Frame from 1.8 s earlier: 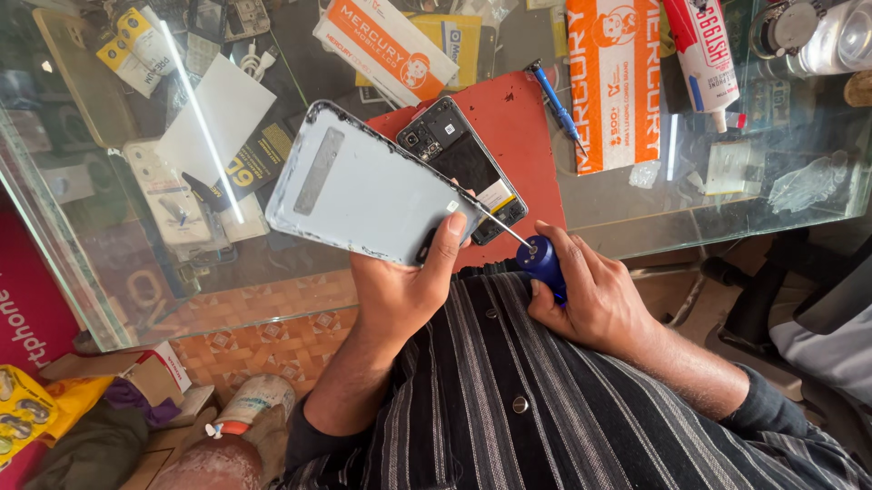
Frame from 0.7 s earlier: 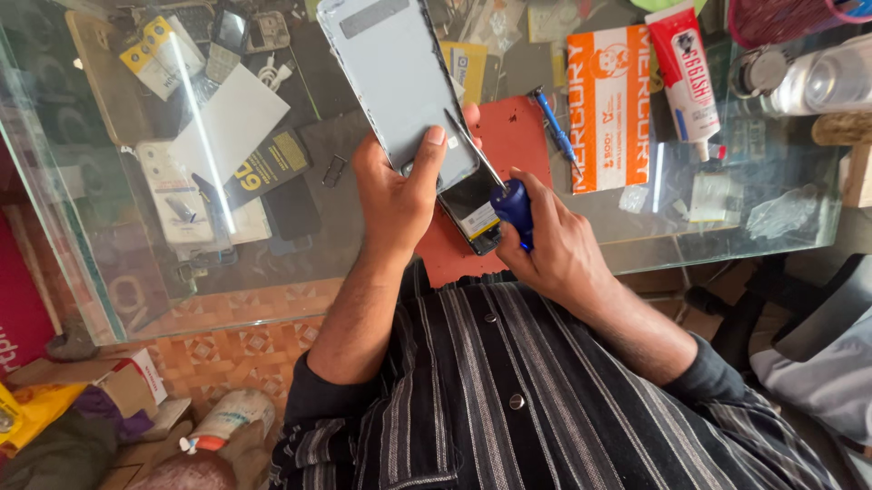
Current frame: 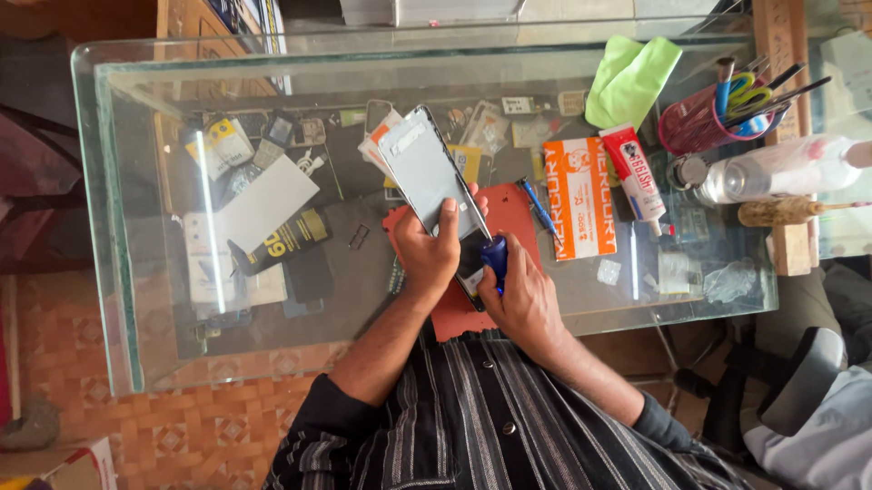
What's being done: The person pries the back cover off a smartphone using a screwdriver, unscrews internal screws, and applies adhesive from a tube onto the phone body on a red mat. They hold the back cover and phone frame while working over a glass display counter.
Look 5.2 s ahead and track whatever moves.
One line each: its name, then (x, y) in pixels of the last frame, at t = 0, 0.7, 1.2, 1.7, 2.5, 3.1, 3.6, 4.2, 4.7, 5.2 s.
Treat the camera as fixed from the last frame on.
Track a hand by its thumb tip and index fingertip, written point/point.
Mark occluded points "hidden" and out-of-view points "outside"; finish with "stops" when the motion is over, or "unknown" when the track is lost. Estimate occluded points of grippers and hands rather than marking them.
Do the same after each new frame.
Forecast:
gray phone back cover: (429, 174) (434, 185) (434, 191) (423, 179) (402, 166) (417, 168) (412, 172) (414, 169) (459, 187) (415, 176)
thick blue-handled screwdriver tool: (495, 256) (506, 269) (511, 277) (503, 269) (501, 266) (503, 266) (502, 269) (501, 267) (506, 265) (513, 254)
left hand: (451, 200)/(462, 189) (458, 215)/(469, 200) (461, 223)/(470, 206) (450, 206)/(457, 189) (430, 193)/(438, 177) (441, 200)/(449, 185) (437, 203)/(447, 191) (440, 201)/(440, 195) (457, 212)/(449, 183) (449, 208)/(449, 215)
right hand: (486, 271)/(508, 231) (497, 287)/(516, 247) (504, 296)/(518, 254) (498, 288)/(511, 247) (494, 285)/(506, 242) (496, 285)/(510, 243) (495, 288)/(507, 244) (495, 286)/(507, 245) (497, 283)/(511, 242) (507, 269)/(523, 229)

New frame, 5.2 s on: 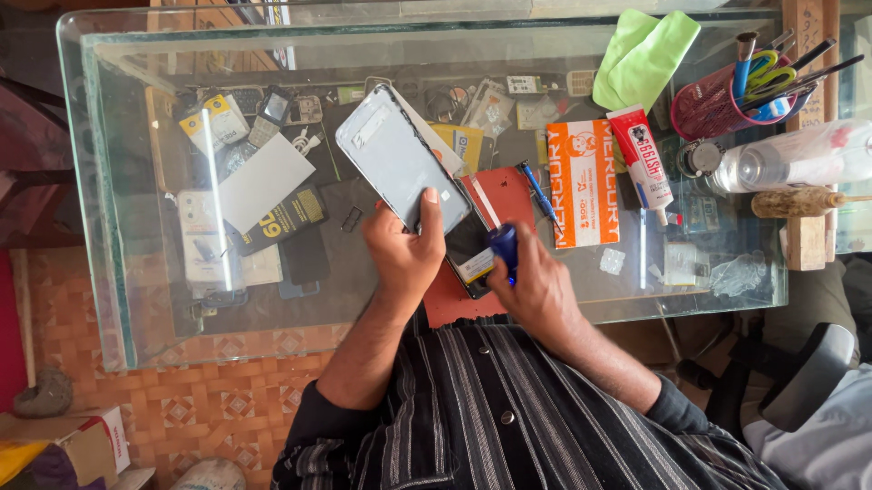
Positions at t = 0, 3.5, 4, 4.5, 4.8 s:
gray phone back cover: (399, 159) (422, 197) stops
thick blue-handled screwdriver tool: (504, 245) (478, 274) (476, 275) (465, 273) (443, 287)
left hand: (433, 195)/(434, 201) (502, 226)/(513, 246) (500, 226)/(511, 247) (483, 218)/(496, 243) (470, 226)/(480, 254)

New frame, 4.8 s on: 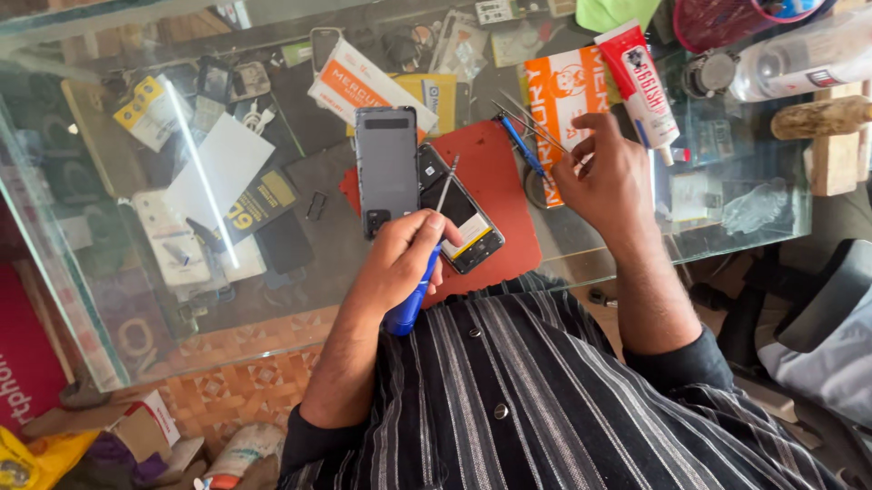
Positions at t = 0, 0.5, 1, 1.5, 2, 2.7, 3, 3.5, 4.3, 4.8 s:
thick blue-handled screwdriver tool: (416, 289) (401, 340) (455, 245) (459, 258) (464, 297) (466, 300) (462, 304) (478, 301) (493, 308) (492, 308)
thin metal tweezers: (534, 128) (502, 186) (502, 216) (475, 249) (480, 276) (483, 278) (474, 288) (484, 301) (498, 294) (501, 291)
left hand: (437, 215)/(455, 243) (453, 246)/(452, 275) (445, 262)/(443, 282) (453, 273)/(445, 291) (453, 311)/(444, 336) (454, 315)/(442, 339) (450, 316)/(440, 338) (479, 302)/(472, 313) (483, 313)/(476, 324) (485, 311)/(476, 325)
right hand: (568, 152)/(581, 132) (523, 204)/(519, 207) (505, 233)/(489, 229) (486, 256)/(476, 258) (493, 281)/(491, 302) (500, 283)/(505, 312) (493, 284)/(489, 311) (500, 306)/(487, 327) (508, 310)/(517, 328) (515, 307)/(525, 326)

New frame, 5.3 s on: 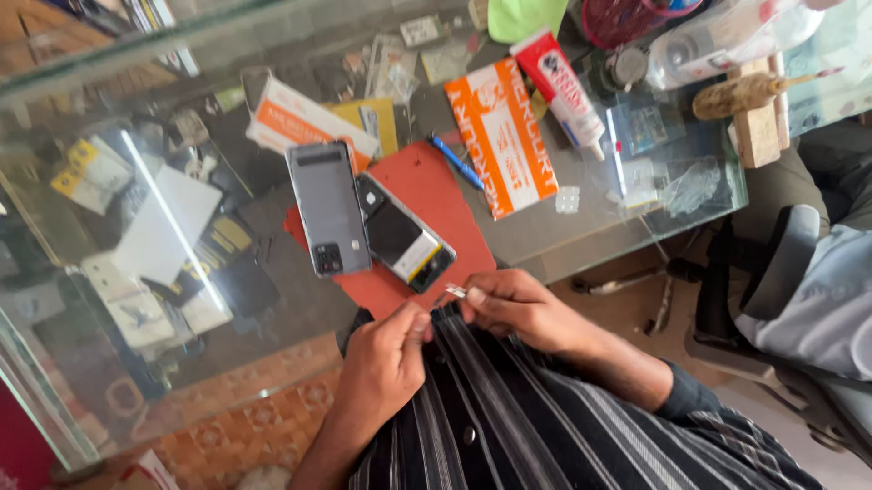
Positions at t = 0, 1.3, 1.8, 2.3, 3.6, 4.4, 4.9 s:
thick blue-handled screwdriver tool: (436, 305) (380, 286) (384, 282) (388, 280) (410, 266) (428, 310) (447, 324)
thin metal tweezers: (456, 291) hidden hidden hidden (444, 244) (439, 300) (456, 311)
left hand: (420, 313)/(418, 326) (375, 294)/(379, 318) (380, 295)/(383, 318) (380, 291)/(384, 315) (401, 277)/(404, 292) (425, 318)/(423, 321) (433, 337)/(430, 346)

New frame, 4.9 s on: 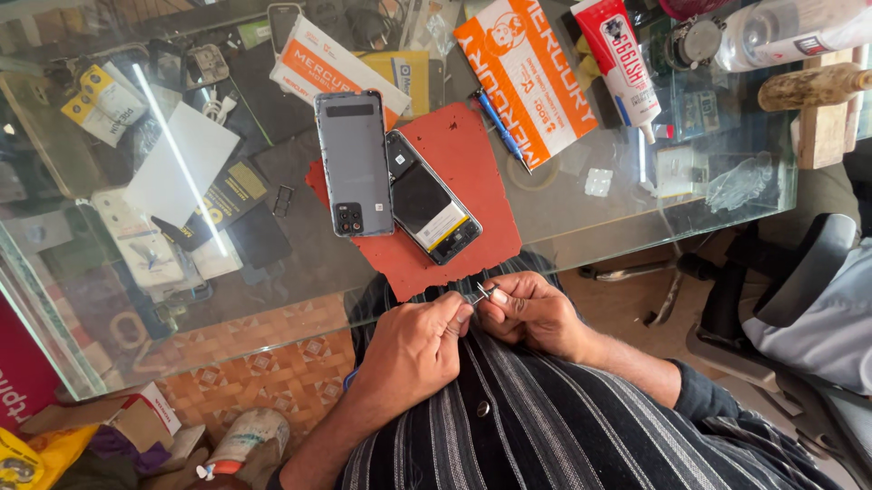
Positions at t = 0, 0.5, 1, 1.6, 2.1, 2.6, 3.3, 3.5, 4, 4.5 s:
gray phone back cover: (354, 163) (354, 163) (354, 163) (354, 163) (354, 163) (342, 176) (336, 196) (337, 209) (326, 217) (330, 222)
thick blue-handled screwdriver tool: (474, 304) (482, 301) (426, 303) (395, 291) (411, 279) (507, 227) (473, 251) (478, 253) (488, 260) (491, 262)
left hand: (459, 316)/(455, 324) (465, 315)/(458, 326) (425, 301)/(428, 304) (346, 187)/(376, 215) (328, 182)/(360, 200) (376, 194)/(276, 154) (329, 192)/(318, 178) (332, 202)/(321, 191) (316, 215)/(310, 209) (314, 222)/(308, 222)
right hand: (497, 290)/(508, 321) (509, 288)/(518, 317) (602, 220)/(586, 229) outside (740, 20)/outside (488, 249)/(488, 217) (474, 276)/(471, 207) (480, 276)/(478, 212) (487, 281)/(493, 224) (491, 283)/(494, 228)

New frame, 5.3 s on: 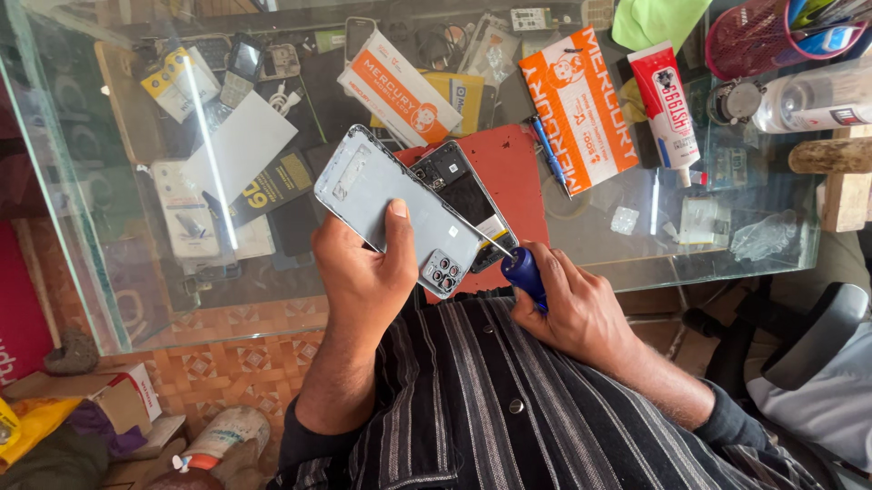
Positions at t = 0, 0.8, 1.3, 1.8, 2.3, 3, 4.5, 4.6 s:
gray phone back cover: (398, 210) (394, 210) (428, 220) (431, 219) (427, 221) (429, 229) (424, 224) (423, 223)
left hand: (397, 203)/(389, 197) (400, 206)/(395, 190) (431, 215)/(414, 178) (435, 216)/(425, 197) (431, 218)/(421, 216) (437, 227)/(433, 220) (431, 192)/(438, 178) (431, 193)/(439, 182)

